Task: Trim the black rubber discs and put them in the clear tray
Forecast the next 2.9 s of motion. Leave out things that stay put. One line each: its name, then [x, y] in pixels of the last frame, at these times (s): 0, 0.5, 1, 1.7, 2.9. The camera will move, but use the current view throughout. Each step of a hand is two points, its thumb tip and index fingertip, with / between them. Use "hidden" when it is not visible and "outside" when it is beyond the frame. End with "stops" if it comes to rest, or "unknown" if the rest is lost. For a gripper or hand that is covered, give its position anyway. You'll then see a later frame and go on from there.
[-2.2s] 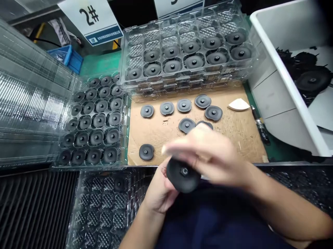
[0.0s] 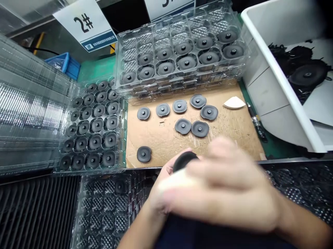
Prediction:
black rubber disc: hidden hidden [165, 167] [142, 168] [135, 181]
white triangular sponge: [169, 183] hidden hidden [142, 184] [157, 142]
right hand: [198, 174]/[174, 177] [173, 173]/[160, 175] [164, 155]/[151, 160] [139, 179]/[129, 178] [159, 138]/[153, 135]

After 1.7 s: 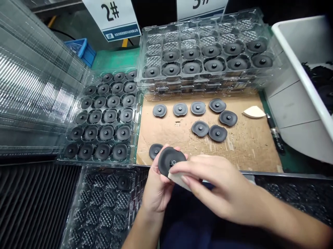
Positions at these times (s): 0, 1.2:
black rubber disc: [172, 162] [167, 175]
white triangular sponge: [178, 179] [172, 139]
left hand: [179, 170]/[172, 145] [151, 175]/[171, 157]
right hand: [175, 173]/[162, 170] [176, 135]/[169, 132]

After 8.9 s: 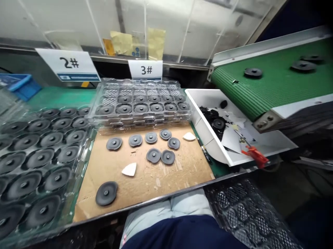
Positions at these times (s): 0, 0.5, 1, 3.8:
black rubber disc: [253, 73] [252, 74] hidden [130, 204]
white triangular sponge: [130, 169] [130, 169] [130, 169] [147, 189]

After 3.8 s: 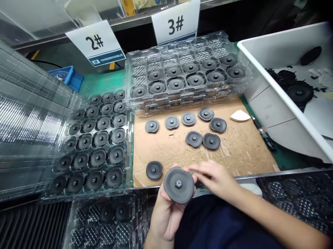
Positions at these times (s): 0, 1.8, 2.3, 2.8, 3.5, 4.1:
black rubber disc: [178, 185] hidden hidden [188, 186] [180, 180] [186, 168]
white triangular sponge: [191, 172] [217, 204] [201, 175] [192, 157] [206, 166] [214, 171]
right hand: [194, 171]/[188, 169] [262, 203]/[231, 202] [236, 201]/[210, 197] [210, 165]/[192, 162] [218, 191]/[194, 189] [220, 163]/[210, 162]

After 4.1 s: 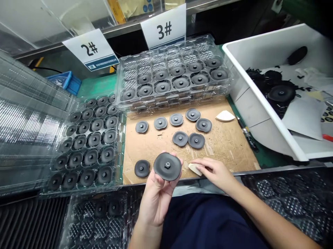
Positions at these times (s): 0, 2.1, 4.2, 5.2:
black rubber disc: [168, 166] [152, 181] hidden [164, 182]
white triangular sponge: [195, 169] [155, 173] [128, 169] [149, 150]
left hand: [159, 171]/[162, 153] [149, 195]/[150, 162] unknown
right hand: [198, 161]/[191, 160] [163, 180]/[151, 168] [140, 171]/[129, 171] [183, 168]/[177, 165]

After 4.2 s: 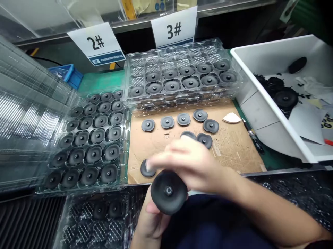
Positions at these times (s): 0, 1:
white triangular sponge: [150, 165] [165, 147]
right hand: [165, 168]/[150, 168] [200, 168]/[193, 164]

